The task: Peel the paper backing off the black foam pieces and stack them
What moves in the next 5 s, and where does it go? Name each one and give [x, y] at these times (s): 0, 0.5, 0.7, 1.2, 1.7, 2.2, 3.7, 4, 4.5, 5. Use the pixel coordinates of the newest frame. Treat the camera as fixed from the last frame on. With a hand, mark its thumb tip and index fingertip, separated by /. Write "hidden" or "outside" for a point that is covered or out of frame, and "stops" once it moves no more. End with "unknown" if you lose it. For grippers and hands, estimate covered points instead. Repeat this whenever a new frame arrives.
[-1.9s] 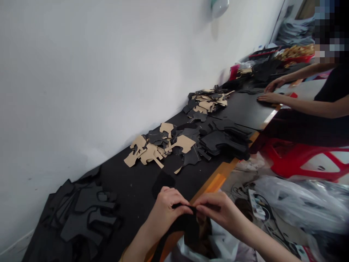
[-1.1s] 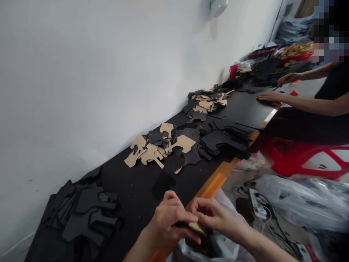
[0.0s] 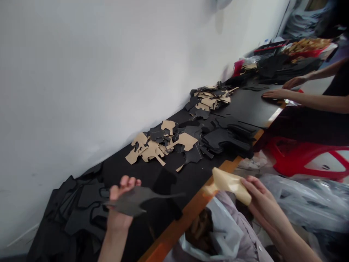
black foam piece: [134, 201] [162, 183] [164, 184] stops
tan paper backing: [231, 185] [200, 231] hidden hidden hidden hidden hidden hidden hidden hidden
left hand: [115, 193]/[118, 200] [158, 174]/[156, 168] [161, 175]/[160, 171] [162, 177]/[161, 173] [164, 178]/[162, 174] [164, 177]/[162, 174] [166, 183]/[162, 174] stops
right hand: [243, 181]/[247, 182] [202, 224]/[195, 222] [186, 217]/[176, 215] [180, 209]/[171, 208] [179, 206]/[170, 205] [178, 206]/[169, 205] [177, 205]/[170, 207] [175, 204]/[171, 210] [184, 213]/[173, 215] [190, 217]/[177, 220]

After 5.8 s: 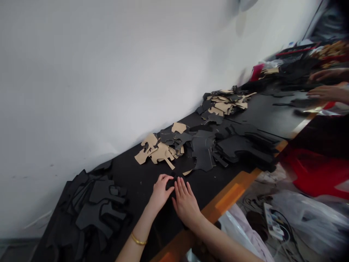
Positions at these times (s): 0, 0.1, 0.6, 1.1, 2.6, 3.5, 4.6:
black foam piece: [173, 188] [172, 188] [169, 189] [168, 189] [97, 198] [85, 205] [85, 205]
black foam piece: [162, 154] [162, 154] [162, 154] [162, 154] [162, 154] [159, 154] [196, 227]
left hand: [171, 186]/[173, 179] [171, 183]/[172, 178] [165, 179]/[168, 177] [156, 175]/[157, 169] [95, 184]/[98, 178] [160, 163]/[152, 148] [205, 210]/[207, 211]
right hand: [171, 197]/[174, 183] [171, 197]/[174, 182] [170, 197]/[173, 183] [169, 197]/[173, 183] [181, 211]/[178, 196] [223, 224]/[215, 208] [207, 207]/[202, 212]

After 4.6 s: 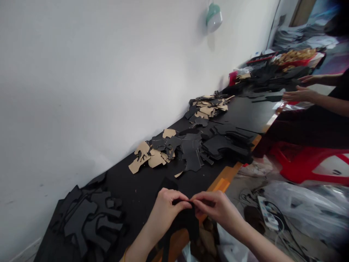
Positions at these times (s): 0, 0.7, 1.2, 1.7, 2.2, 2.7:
black foam piece: [184, 221] [183, 223] [183, 224] [182, 225] [184, 225] [175, 217]
left hand: [191, 204]/[192, 204] [190, 205]/[191, 206] [189, 205]/[190, 206] [189, 205]/[190, 207] [193, 214]/[190, 207] [186, 217]/[187, 222]
right hand: [191, 200]/[189, 206] [190, 202]/[189, 210] [189, 202]/[188, 209] [188, 202]/[187, 208] [187, 204]/[190, 211] [192, 202]/[189, 190]

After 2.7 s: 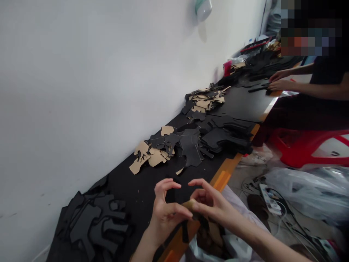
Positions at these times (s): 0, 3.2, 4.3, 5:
black foam piece: [177, 216] [154, 198] [170, 190] [170, 190]
left hand: [189, 214]/[190, 219] [150, 180]/[150, 176] [166, 179]/[165, 177] [166, 179]/[165, 177]

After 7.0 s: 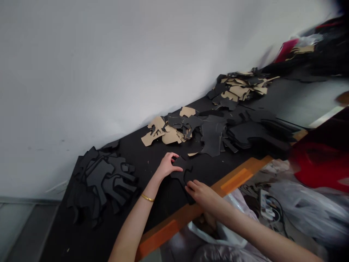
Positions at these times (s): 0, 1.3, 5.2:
right hand: [193, 192]/[187, 192] [175, 181]/[182, 166] [213, 89]/[214, 91]

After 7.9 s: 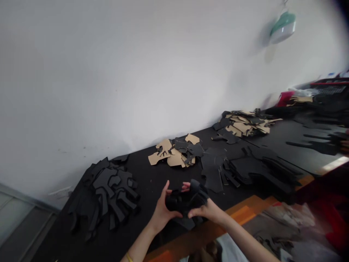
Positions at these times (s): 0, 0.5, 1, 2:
stack of black cut pieces: [185, 200] [191, 207] [192, 204] [186, 209]
left hand: [183, 217]/[170, 185] [190, 226]/[179, 192] [187, 222]/[186, 208] [175, 219]/[181, 214]
right hand: [189, 214]/[185, 182] [198, 207]/[212, 178] [191, 203]/[205, 175] [203, 222]/[192, 216]

